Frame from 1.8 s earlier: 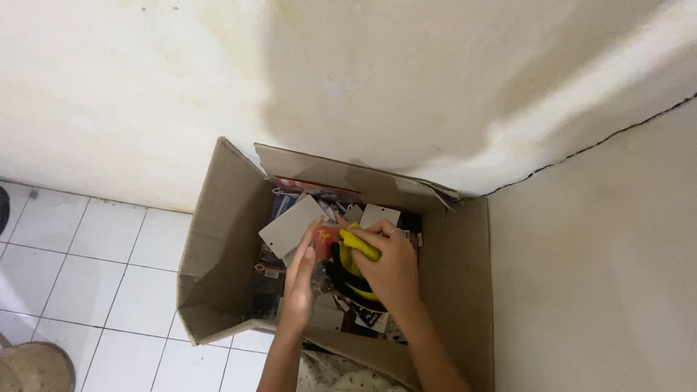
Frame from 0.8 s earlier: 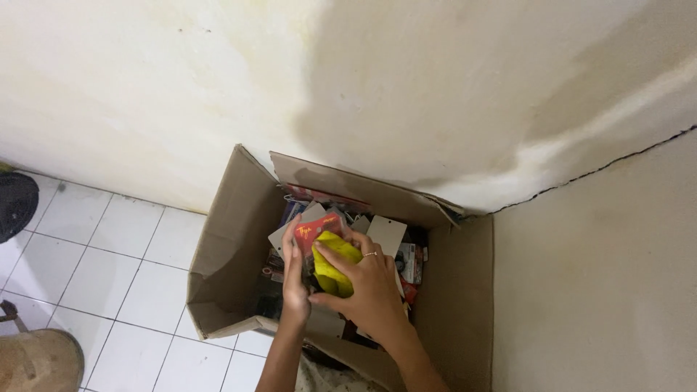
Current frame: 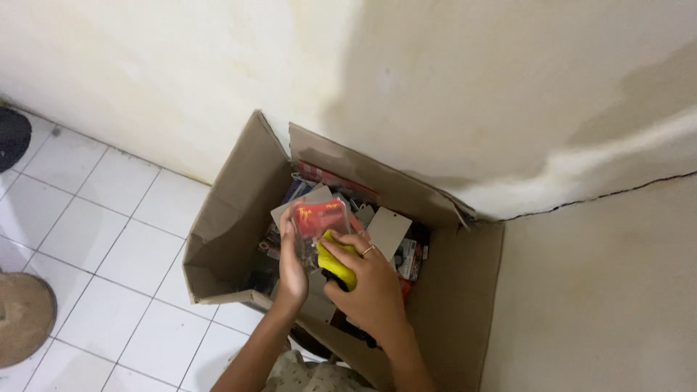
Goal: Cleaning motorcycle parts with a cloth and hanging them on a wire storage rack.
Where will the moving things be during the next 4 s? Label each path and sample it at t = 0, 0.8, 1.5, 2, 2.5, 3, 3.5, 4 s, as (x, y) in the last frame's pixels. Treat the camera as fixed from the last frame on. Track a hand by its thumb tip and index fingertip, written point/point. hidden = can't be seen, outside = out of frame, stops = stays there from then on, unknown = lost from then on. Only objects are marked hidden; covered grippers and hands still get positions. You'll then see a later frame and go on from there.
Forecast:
red blister pack of rollers: (321, 229) (322, 224) (328, 226) (324, 238) (294, 241) (258, 237) (279, 248) (271, 246)
yellow and black cloth: (337, 262) (348, 256) (337, 266) (346, 258) (313, 253) (269, 250) (269, 265) (294, 261)
left hand: (285, 222)/(302, 201) (289, 218)/(302, 195) (294, 220)/(312, 197) (294, 235)/(315, 217) (278, 234)/(303, 222) (232, 213)/(275, 204) (255, 233)/(288, 224) (248, 226)/(284, 214)
right hand: (330, 284)/(323, 240) (339, 271)/(341, 236) (328, 278)/(324, 250) (336, 251)/(339, 224) (309, 264)/(301, 233) (268, 257)/(262, 229) (274, 277)/(270, 247) (298, 268)/(293, 245)

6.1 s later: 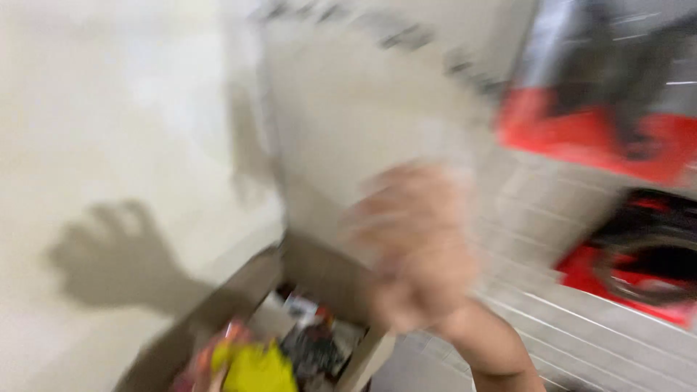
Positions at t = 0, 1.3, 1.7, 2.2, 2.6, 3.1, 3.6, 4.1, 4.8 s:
right hand: (367, 249)/(358, 218) outside outside outside outside outside outside outside outside

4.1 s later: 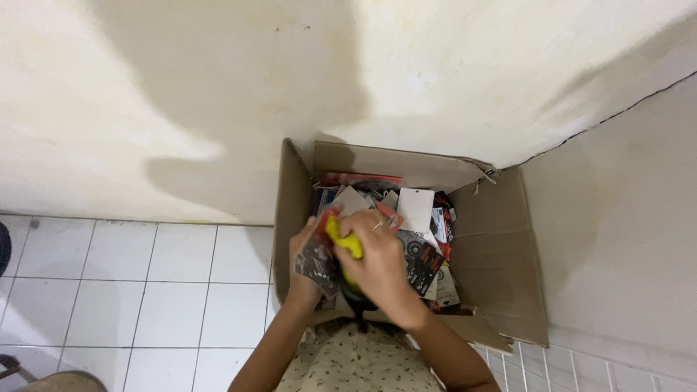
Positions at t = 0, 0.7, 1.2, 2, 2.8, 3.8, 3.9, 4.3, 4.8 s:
red blister pack of rollers: (319, 253) (318, 235) (326, 246) (330, 240) (313, 248) (326, 274) (329, 274) (325, 260) (322, 234)
yellow and black cloth: (345, 242) (346, 269) (349, 251) (321, 286) (336, 284) (353, 261) (361, 246) (357, 250) (339, 276)
left hand: (319, 224)/(338, 220) (302, 205)/(327, 211) (333, 223)/(352, 217) (315, 223)/(340, 216) (310, 228)/(327, 225) (338, 251)/(354, 246) (340, 248)/(352, 239) (316, 230)/(342, 227) (304, 221)/(326, 198)
right hand: (338, 244)/(346, 235) (336, 269)/(343, 259) (347, 239)/(354, 240) (306, 279)/(320, 283) (332, 270)/(343, 269) (334, 260)/(347, 257) (343, 245)/(353, 245) (348, 244)/(360, 244) (324, 288)/(348, 277)

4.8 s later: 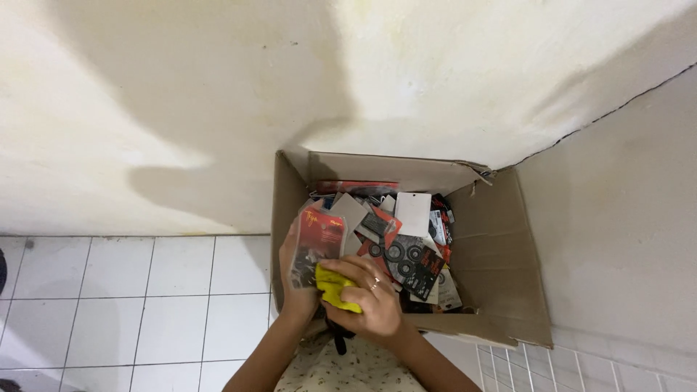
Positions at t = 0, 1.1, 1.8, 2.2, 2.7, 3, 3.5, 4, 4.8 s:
red blister pack of rollers: (317, 247) (325, 246) (340, 256) (348, 235) (337, 228) (337, 227) (323, 230) (327, 233) (335, 238)
yellow and black cloth: (337, 289) (360, 249) (367, 257) (353, 264) (333, 263) (322, 263) (332, 263) (351, 267) (372, 255)
left hand: (298, 235)/(320, 210) (306, 232)/(330, 220) (330, 232)/(357, 221) (307, 230)/(336, 223) (302, 229)/(333, 203) (293, 232)/(327, 201) (284, 221)/(317, 194) (281, 225)/(318, 199) (299, 227)/(336, 203)
right hand: (322, 301)/(345, 290) (367, 250)/(354, 229) (375, 258)/(363, 241) (346, 260)/(343, 243) (331, 267)/(333, 244) (327, 269)/(321, 242) (330, 263)/(326, 241) (346, 266)/(343, 250) (371, 244)/(374, 223)

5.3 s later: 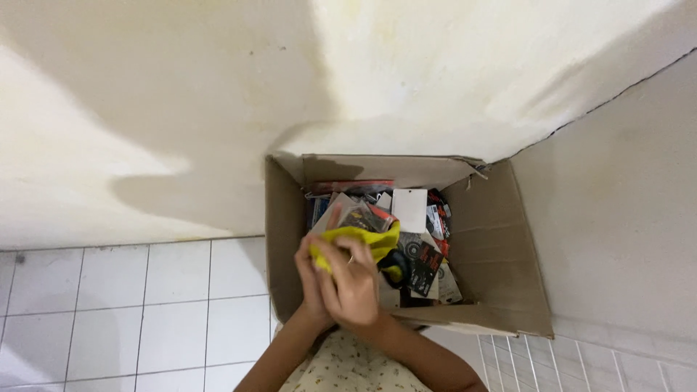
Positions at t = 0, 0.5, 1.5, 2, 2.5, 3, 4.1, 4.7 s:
red blister pack of rollers: (344, 220) (334, 249) (333, 257) (340, 252) (328, 260) (337, 226) hidden outside
yellow and black cloth: (359, 243) (354, 253) (361, 260) (367, 250) (369, 233) (349, 262) (389, 279) (389, 279)
left hand: (302, 238)/(337, 208) (309, 241)/(344, 214) (299, 248)/(337, 224) (300, 247)/(339, 220) (310, 250)/(341, 244) (292, 248)/(318, 242) unknown
right hand: (327, 258)/(321, 236) (355, 246)/(352, 234) (364, 246)/(359, 242) (365, 248)/(358, 236) (344, 250)/(343, 230) (331, 287)/(329, 264) (382, 319)/(378, 308) outside

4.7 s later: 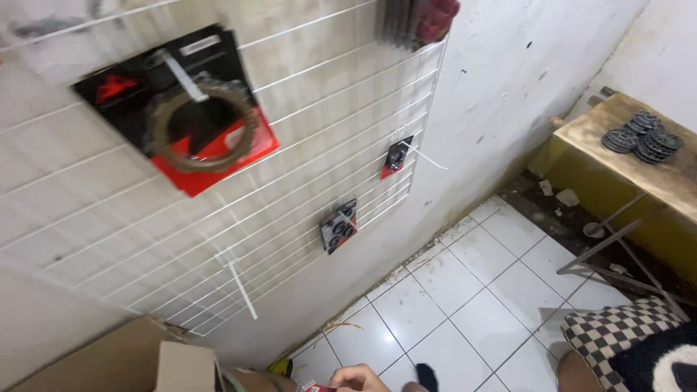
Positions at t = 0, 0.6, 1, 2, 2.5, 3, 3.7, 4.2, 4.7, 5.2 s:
red blister pack of rollers: (316, 388) (481, 258) (491, 64) (426, 15) (422, 10) hidden hidden hidden hidden hidden
right hand: (337, 388)/(337, 391) (492, 261)/(484, 256) (509, 75)/(488, 69) (446, 28)/(438, 35) (489, 138)/(488, 149) (477, 283)/(467, 275) outside outside outside outside

